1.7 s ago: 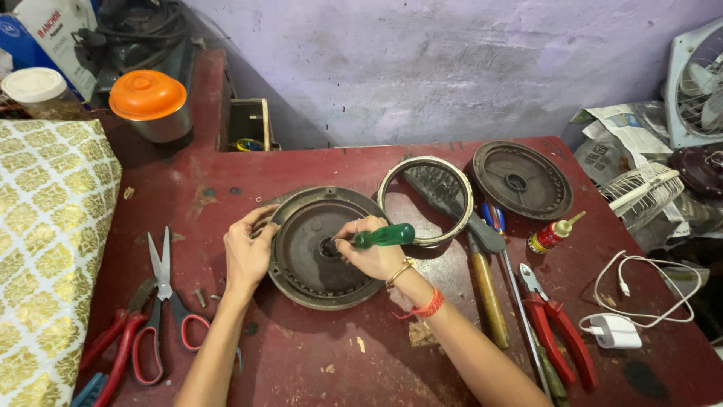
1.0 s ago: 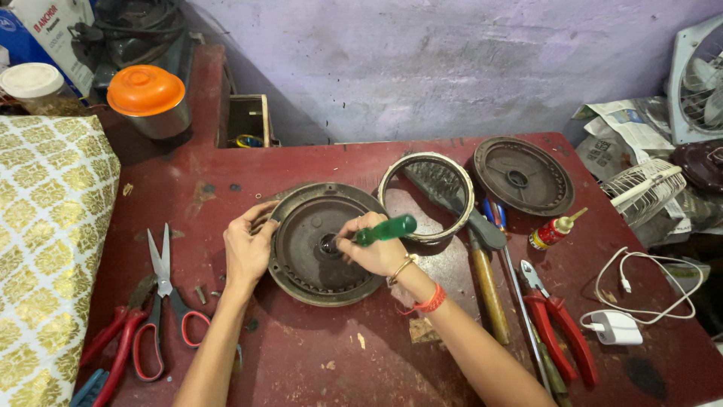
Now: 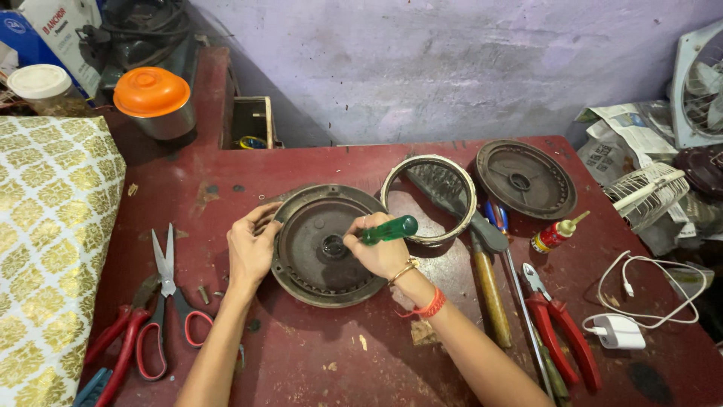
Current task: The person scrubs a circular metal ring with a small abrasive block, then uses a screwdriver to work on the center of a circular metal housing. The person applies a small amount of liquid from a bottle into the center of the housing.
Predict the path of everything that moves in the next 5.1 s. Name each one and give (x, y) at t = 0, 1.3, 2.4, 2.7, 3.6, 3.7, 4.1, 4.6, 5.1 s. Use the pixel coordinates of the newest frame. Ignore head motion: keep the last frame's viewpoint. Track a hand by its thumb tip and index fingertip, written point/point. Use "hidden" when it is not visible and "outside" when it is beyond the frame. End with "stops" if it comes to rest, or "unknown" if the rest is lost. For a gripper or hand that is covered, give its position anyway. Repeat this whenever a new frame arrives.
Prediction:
right hand: (347, 237)/(347, 238) (341, 239)/(342, 239) (343, 238)/(344, 240) (343, 238)/(346, 240) (340, 246)/(340, 250) (340, 242)/(340, 247) (341, 238)/(343, 241) (341, 248)/(339, 252) (342, 241)/(340, 244)

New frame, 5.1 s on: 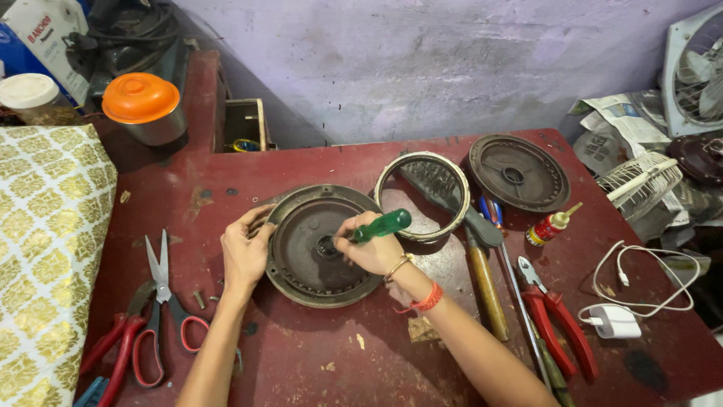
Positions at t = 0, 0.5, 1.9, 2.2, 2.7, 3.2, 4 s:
green-handled screwdriver: (367, 232) (424, 234) (375, 292) stops
small dark abrasive piece: hidden (266, 206) (252, 191) (278, 210) (304, 224) (301, 231) (297, 236)
left hand: (269, 224)/(272, 206) (224, 224)/(231, 202) (235, 209)/(235, 207) (266, 215)/(271, 218) (259, 215)/(258, 193) (261, 226)/(262, 195) (261, 225)/(262, 197)
right hand: (337, 241)/(335, 245) (404, 248)/(398, 246) (359, 232)/(344, 207) (314, 235)/(289, 199) (314, 225)/(305, 217) (306, 242)/(304, 239) (308, 246)/(303, 243)

